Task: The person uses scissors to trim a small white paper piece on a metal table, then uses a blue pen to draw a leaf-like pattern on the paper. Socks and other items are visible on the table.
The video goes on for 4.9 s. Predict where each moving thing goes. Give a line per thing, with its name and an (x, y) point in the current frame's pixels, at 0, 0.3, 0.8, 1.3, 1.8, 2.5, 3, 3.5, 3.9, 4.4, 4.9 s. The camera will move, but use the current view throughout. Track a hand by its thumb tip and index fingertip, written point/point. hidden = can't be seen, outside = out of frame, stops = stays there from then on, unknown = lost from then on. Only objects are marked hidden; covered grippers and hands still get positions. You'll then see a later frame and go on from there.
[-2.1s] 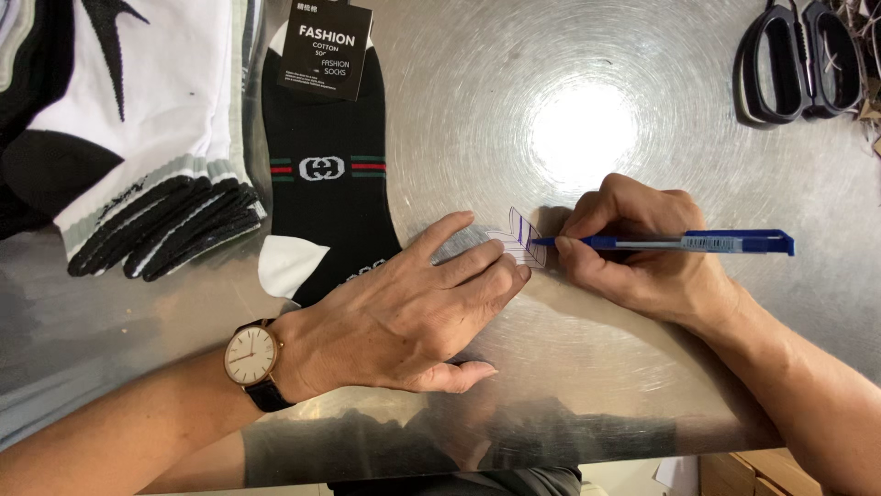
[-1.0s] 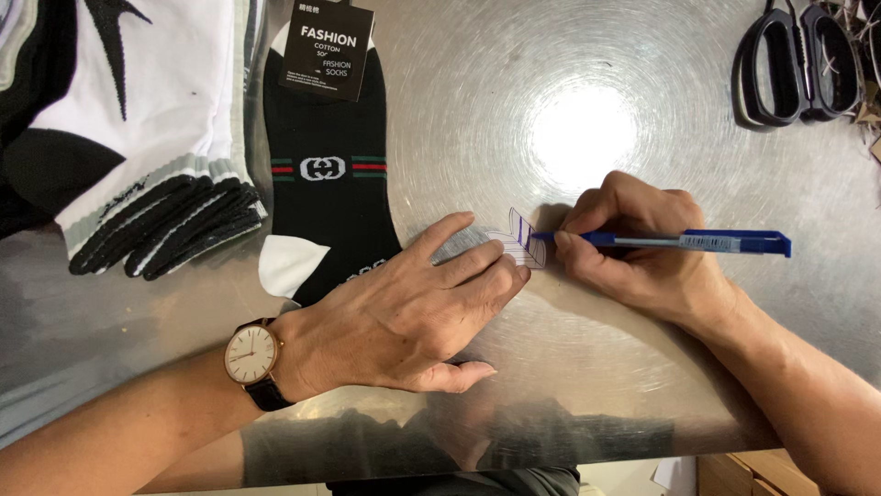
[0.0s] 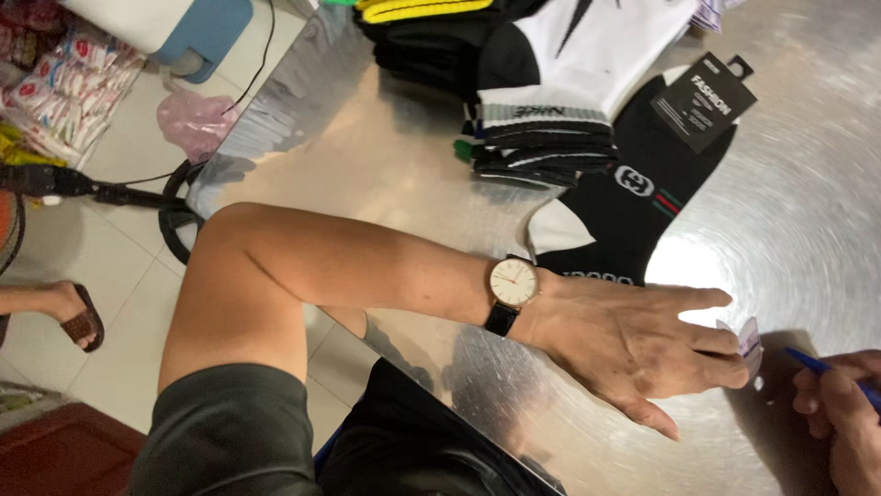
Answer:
blue ballpoint pen: (860, 390) (870, 390) outside (865, 450) (859, 456) (858, 459) (864, 459) (864, 456) (863, 454) (860, 459) (854, 459)
left hand: (672, 441)/(723, 380) (667, 445)/(674, 377) (662, 448)/(711, 371) (654, 439)/(705, 369) (658, 443)/(705, 371) (656, 441)/(705, 371) (659, 441)/(709, 372) (656, 441)/(709, 371) (655, 441)/(713, 371) (655, 442)/(708, 371) (657, 442)/(705, 371)
right hand: (829, 376)/(812, 388) (847, 380)/(823, 398) (811, 390)/(824, 400) (756, 393)/(778, 401) (756, 398)/(780, 407) (751, 399)/(776, 408) (758, 396)/(780, 404) (763, 392)/(784, 402) (762, 390)/(785, 398) (755, 397)/(777, 408) (750, 400)/(772, 407)

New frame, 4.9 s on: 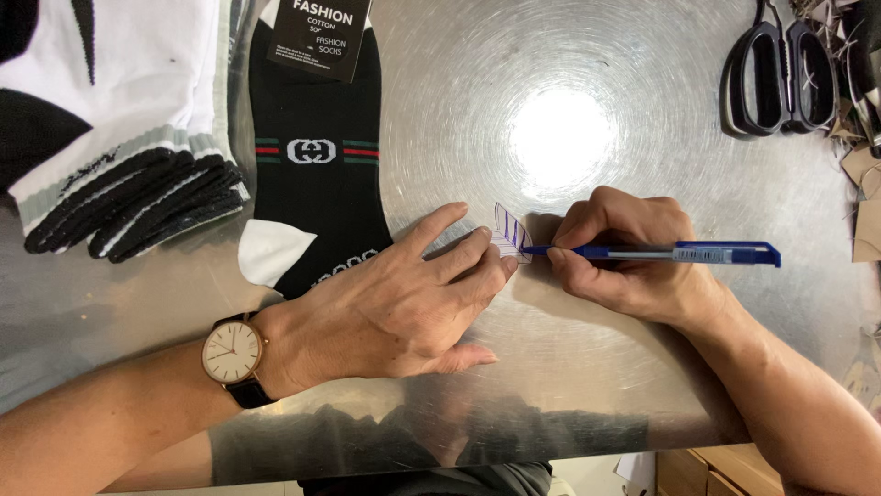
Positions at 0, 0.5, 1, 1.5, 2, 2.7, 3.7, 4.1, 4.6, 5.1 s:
small white paper with leaf pattern: (509, 236) (509, 236) (509, 236) (509, 236) (509, 236) (527, 257) stops
right hand: (554, 258)/(574, 252) (552, 256)/(571, 249) (550, 249)/(570, 241) (550, 251)/(571, 244) (561, 233)/(579, 229) (563, 261)/(585, 251) (551, 266)/(572, 256) (552, 259)/(575, 251) (551, 259)/(575, 249) (552, 252)/(578, 247)

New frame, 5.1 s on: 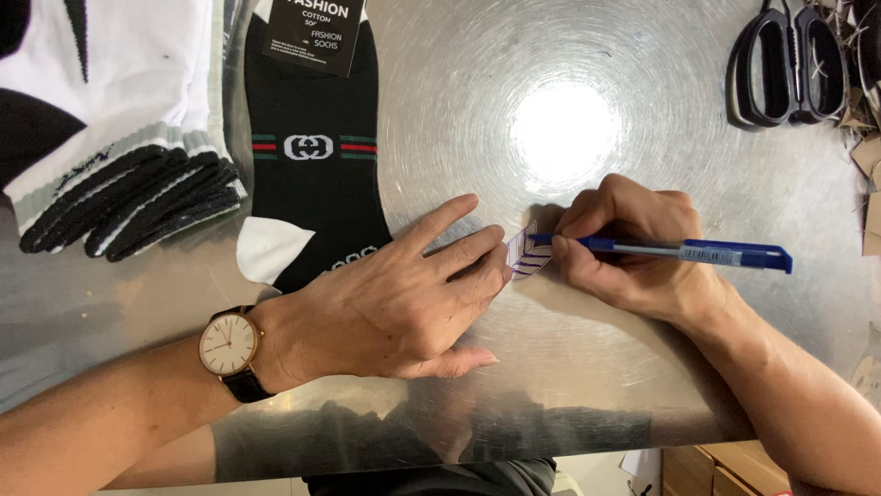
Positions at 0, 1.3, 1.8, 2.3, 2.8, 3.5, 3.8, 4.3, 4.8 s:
blue ballpoint pen: (661, 249) (660, 251) (662, 246) (670, 253) (658, 269) (654, 262) stops
right hand: (554, 246)/(582, 241) (556, 256)/(578, 250) (556, 247)/(580, 240) (560, 255)/(585, 251) (553, 272)/(577, 263) (549, 263)/(575, 253) (551, 257)/(576, 249) stops

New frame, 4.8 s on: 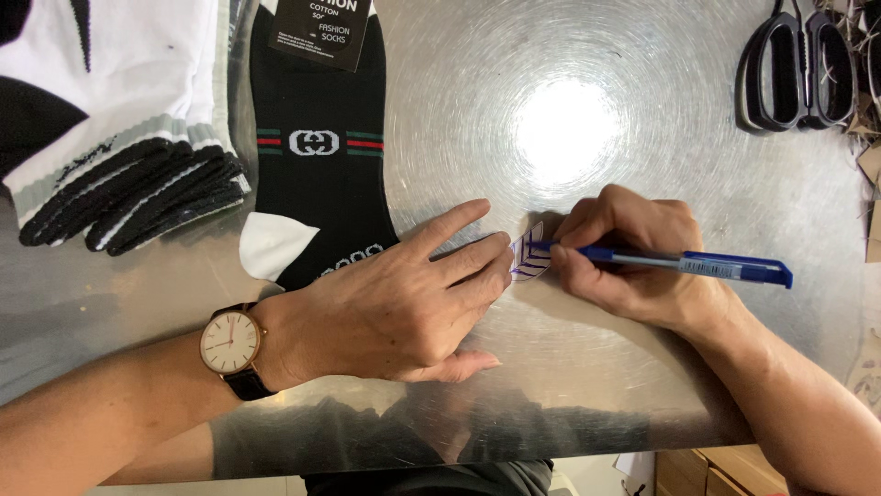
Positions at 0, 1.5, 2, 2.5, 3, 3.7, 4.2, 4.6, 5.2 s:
blue ballpoint pen: (661, 260) (652, 274) (653, 272) (650, 268) (650, 276) (649, 277) (658, 278) (652, 280) (651, 279)
left hand: (491, 373)/(492, 274) (491, 375)/(450, 324) (491, 375)/(457, 316) (489, 374)/(456, 312) (488, 372)/(469, 307) (486, 368)/(479, 292) stops
right hand: (554, 257)/(578, 250) (546, 270)/(573, 263) (547, 269)/(570, 263) (546, 260)/(571, 254) (546, 277)/(570, 270) (550, 281)/(572, 273) (551, 280)/(579, 275) (543, 284)/(571, 277) (544, 286)/(570, 276)

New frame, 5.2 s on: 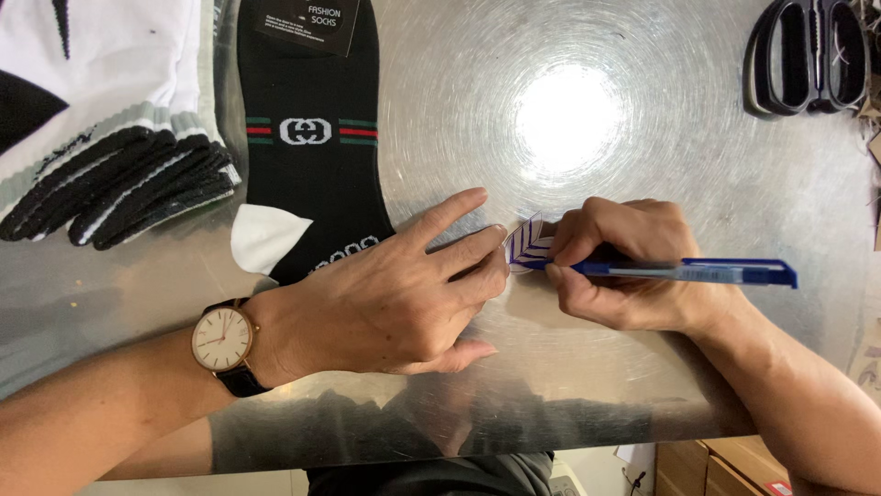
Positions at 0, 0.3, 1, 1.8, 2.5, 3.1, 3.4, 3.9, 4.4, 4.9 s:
blue ballpoint pen: (659, 271) (663, 271) (718, 224) (691, 210) (668, 199) (658, 227) (658, 226) (655, 228) (660, 235) (658, 236)
small white paper with leaf pattern: (527, 245) (527, 245) (531, 250) (531, 244) (506, 233) (509, 226) stops
left hand: (487, 363)/(482, 283) (486, 366)/(480, 284) (491, 374)/(498, 272) (499, 390)/(511, 275) (487, 367)/(487, 261) (484, 371)/(486, 252) (485, 371)/(494, 247) (486, 369)/(495, 245) (485, 370)/(481, 256) (488, 373)/(483, 254)
right hand: (547, 278)/(574, 268) (550, 278)/(572, 269) (603, 226)/(624, 219) (655, 472)/(631, 484) (570, 204)/(573, 202) (559, 215)/(580, 217) (560, 216)/(581, 216) (559, 218)/(583, 220) (560, 228)/(583, 230) (558, 231)/(582, 233)

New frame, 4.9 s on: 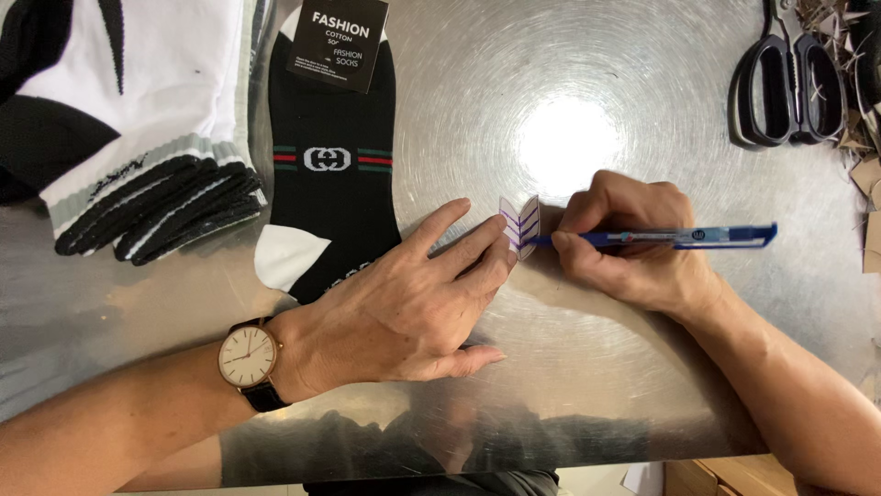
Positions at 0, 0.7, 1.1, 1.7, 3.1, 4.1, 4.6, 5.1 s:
blue ballpoint pen: (650, 238) (650, 247) (647, 248) (646, 250) (647, 240) (647, 242) (649, 242) (679, 213)
left hand: (499, 370)/(491, 259) (498, 369)/(490, 260) (497, 367)/(486, 261) (494, 368)/(489, 263) (486, 376)/(505, 263) (484, 375)/(490, 277) (485, 379)/(493, 275) (488, 378)/(521, 267)
right hand: (559, 237)/(581, 238) (556, 247)/(577, 246) (556, 250)/(579, 249) (554, 256)/(581, 256) (555, 233)/(579, 234) (557, 224)/(585, 224) (561, 218)/(585, 221) (589, 205)/(605, 203)

